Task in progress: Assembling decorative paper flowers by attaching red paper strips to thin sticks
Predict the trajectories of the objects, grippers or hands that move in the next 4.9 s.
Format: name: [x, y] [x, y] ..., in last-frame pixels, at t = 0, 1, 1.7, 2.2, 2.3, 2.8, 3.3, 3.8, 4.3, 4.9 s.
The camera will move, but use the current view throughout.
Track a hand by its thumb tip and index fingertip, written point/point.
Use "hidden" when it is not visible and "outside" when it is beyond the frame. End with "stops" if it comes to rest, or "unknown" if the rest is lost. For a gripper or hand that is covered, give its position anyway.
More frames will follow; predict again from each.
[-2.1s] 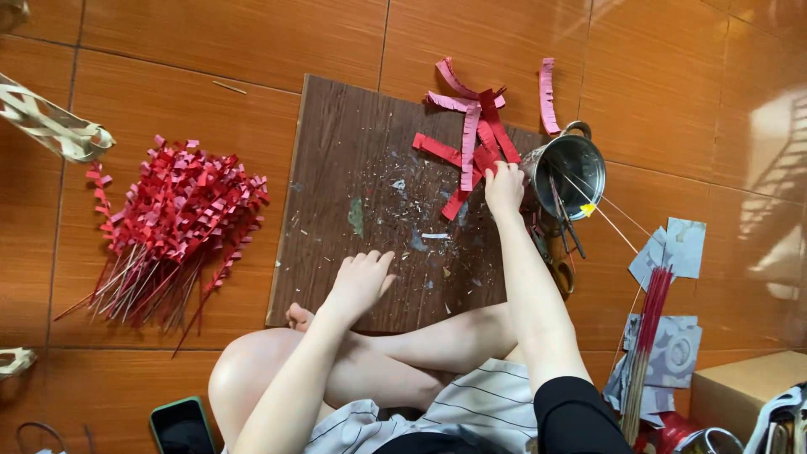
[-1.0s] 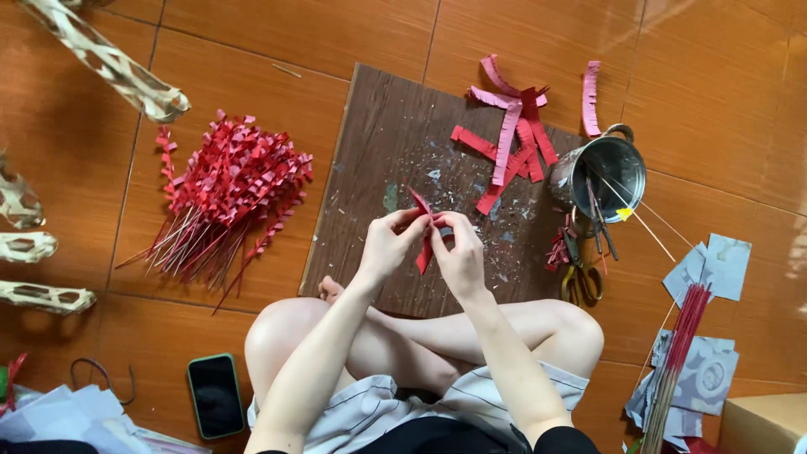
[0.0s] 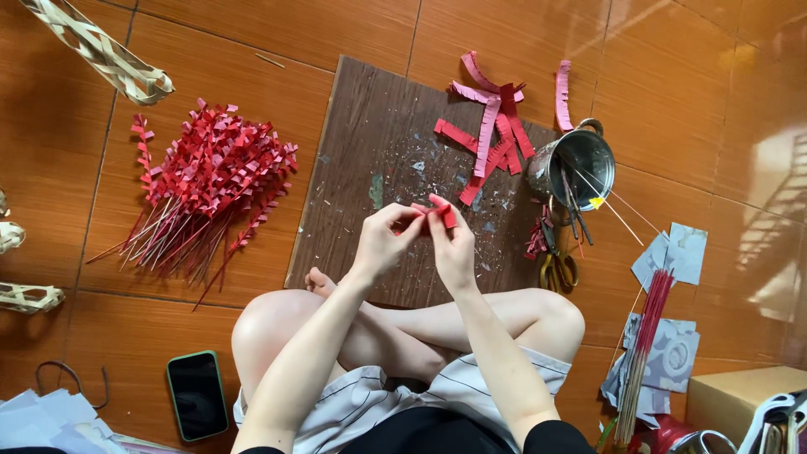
red fringed paper strip: [439, 211] [421, 216] [424, 210] [412, 209] [414, 207] [408, 203] [393, 213] [390, 219] [401, 222] [400, 226]
thin red stick: hidden hidden [592, 230] [593, 212] [594, 212] [587, 218] [515, 234] [412, 257] [417, 254] [413, 260]
left hand: [424, 219]/[425, 215] [415, 219]/[413, 214] [418, 216]/[413, 195] [407, 207]/[404, 202] [409, 204]/[405, 199] [402, 192]/[400, 186] [387, 200]/[382, 194] [377, 203]/[383, 200] [386, 222]/[392, 203] [387, 217]/[390, 210]
right hand: [433, 213]/[430, 197] [423, 238]/[422, 230] [585, 270]/[582, 275] [593, 248]/[611, 246] [598, 235]/[614, 227] [607, 235]/[608, 235] [500, 281]/[490, 275] [425, 283]/[414, 280] stops

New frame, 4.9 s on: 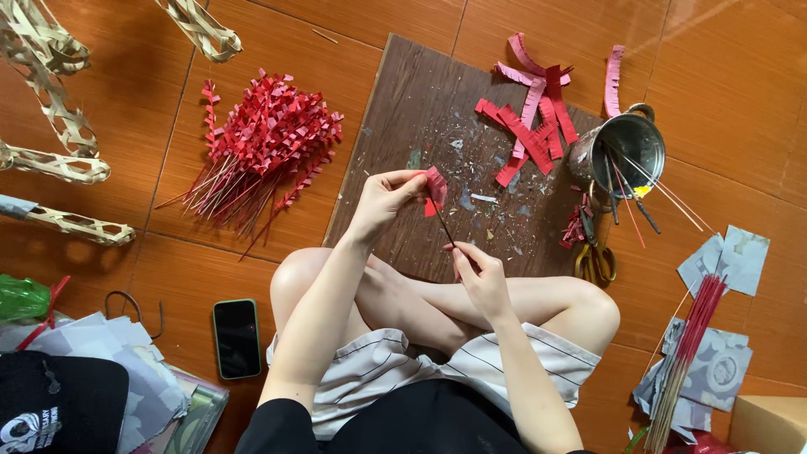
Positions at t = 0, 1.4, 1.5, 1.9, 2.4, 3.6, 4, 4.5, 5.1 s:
red fringed paper strip: [434, 189] [430, 190] [430, 190] [436, 189] [433, 198] [448, 204] [437, 197] [448, 193] [428, 176]
thin red stick: [444, 224] [439, 230] [439, 230] [439, 229] [434, 233] [445, 250] [436, 226] [445, 218] [435, 201]
left hand: [422, 178]/[426, 173] [416, 174]/[415, 175] [417, 173]/[418, 176] [422, 178]/[425, 178] [419, 176]/[421, 177] [443, 198]/[445, 194] [436, 185]/[434, 186] [446, 199]/[448, 197] [436, 191]/[438, 190]
right hand: [458, 251]/[446, 250] [446, 252]/[444, 248] [446, 252]/[445, 247] [449, 250]/[441, 248] [440, 256]/[436, 248] [449, 249]/[433, 253] [437, 254]/[442, 243] [447, 247]/[437, 245] [452, 245]/[445, 238]

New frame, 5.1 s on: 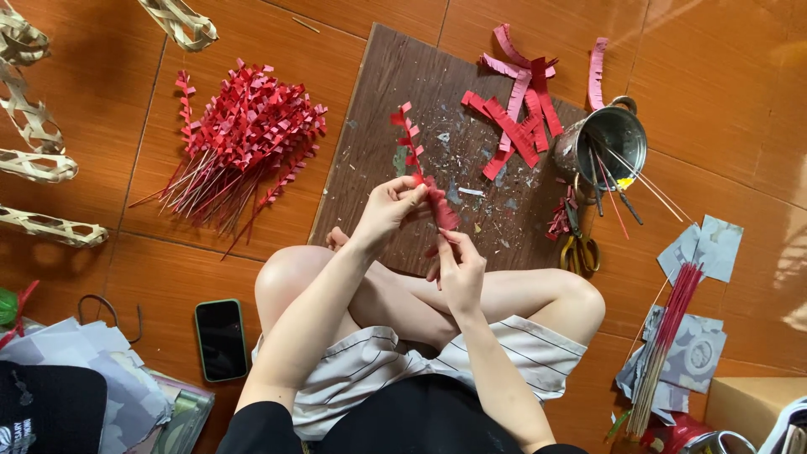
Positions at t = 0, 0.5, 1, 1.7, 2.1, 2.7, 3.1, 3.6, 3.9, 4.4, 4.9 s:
red fringed paper strip: [419, 170] [425, 164] [421, 150] [417, 146] [412, 142] [399, 136] [392, 138] [385, 132] [387, 132] [372, 129] [368, 125]
thin red stick: [426, 195] [431, 189] [428, 181] [427, 184] [423, 178] [413, 165] [405, 163] [402, 163] [402, 163] [392, 160] [388, 153]
thin pink glue stick: [614, 201] [614, 201] [614, 201] [623, 176] [611, 169] [603, 193] [492, 232] [546, 233] [615, 192] hidden hidden
left hand: [427, 185]/[429, 184] [438, 197]/[437, 193] [435, 194]/[433, 183] [433, 188]/[430, 185] [427, 183]/[425, 180] [421, 176]/[419, 174] [416, 174]/[414, 173] [410, 169]/[408, 166] [411, 170]/[408, 168] [400, 161]/[397, 159] [397, 159]/[398, 158]
right hand: [443, 240]/[436, 233] [444, 233]/[433, 230] [445, 235]/[434, 232] [616, 192]/[611, 194] [600, 186]/[603, 193] [604, 239]/[596, 232] [522, 271]/[512, 263] [549, 265]/[547, 255] [624, 231]/[617, 229] [424, 229]/[434, 216] [433, 214]/[429, 215]

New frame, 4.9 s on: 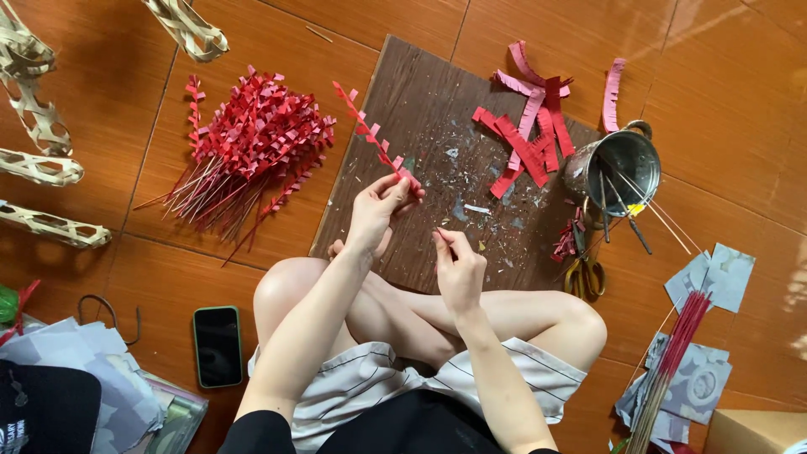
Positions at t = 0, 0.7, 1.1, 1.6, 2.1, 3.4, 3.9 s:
red fringed paper strip: [378, 143] [405, 130] [398, 133] [429, 131] [351, 111] hidden hidden
thin red stick: [397, 172] [412, 168] [410, 168] [428, 173] [339, 157] hidden hidden
left hand: [406, 178]/[407, 177] [426, 201]/[429, 199] [429, 197]/[427, 195] [430, 208]/[433, 205] [334, 185]/[335, 181] [408, 246]/[409, 227] [407, 235]/[407, 219]
right hand: [439, 236]/[435, 236] [439, 249]/[419, 266] [445, 247]/[443, 244] [434, 257]/[422, 263] [431, 271]/[412, 268] [509, 227]/[510, 222] [506, 150]/[523, 136]

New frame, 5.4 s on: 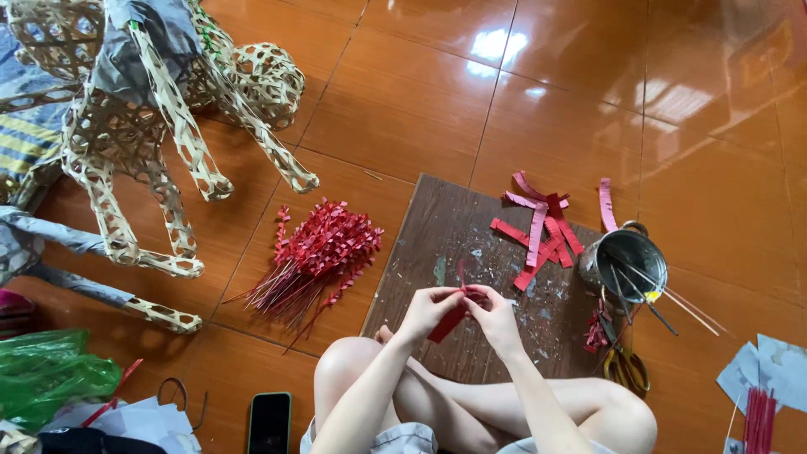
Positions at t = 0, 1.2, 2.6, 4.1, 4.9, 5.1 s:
red fringed paper strip: [451, 315] [474, 305] [455, 270] [484, 310] [448, 288] [453, 288]
thin red stick: hidden hidden [629, 324] [526, 341] [474, 322] [464, 318]
red fringed paper strip: hidden [463, 317] [514, 264] stops
left hand: [467, 297]/[468, 292] [469, 301]/[466, 303] [451, 284]/[440, 276] [436, 280]/[454, 284] [436, 281]/[438, 276] [442, 283]/[444, 279]
right hand: [462, 299]/[464, 288] [484, 314]/[485, 304] [628, 328]/[626, 328] [505, 346]/[504, 342] [490, 362]/[475, 358] [481, 357]/[468, 354]

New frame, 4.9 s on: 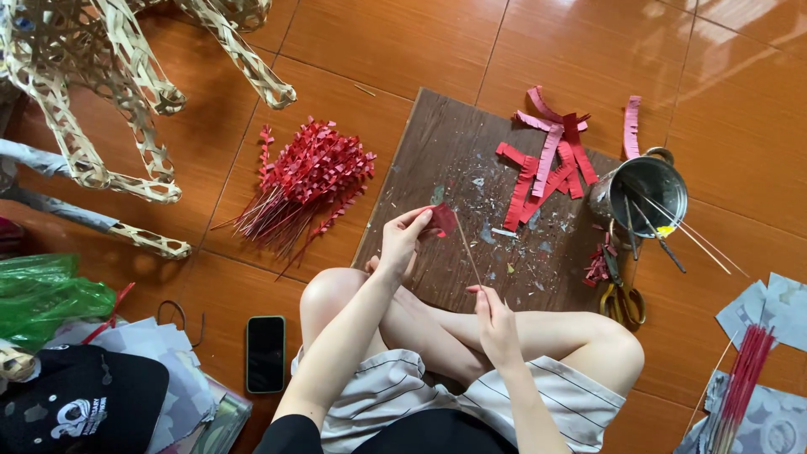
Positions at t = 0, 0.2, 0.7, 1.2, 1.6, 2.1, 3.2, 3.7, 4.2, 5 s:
red fringed paper strip: [441, 219] [447, 220] [448, 224] [449, 220] [450, 228] stops
thin red stick: [469, 255] [458, 250] [456, 255] [458, 259] stops
right hand: [482, 296]/[468, 290] [474, 290]/[460, 287] [469, 292]/[457, 290] [469, 293]/[453, 293] [467, 295]/[452, 294] [472, 293]/[475, 290] [472, 292]/[470, 291] [472, 294]/[470, 292] [476, 293]/[465, 294] [465, 291]/[465, 288]

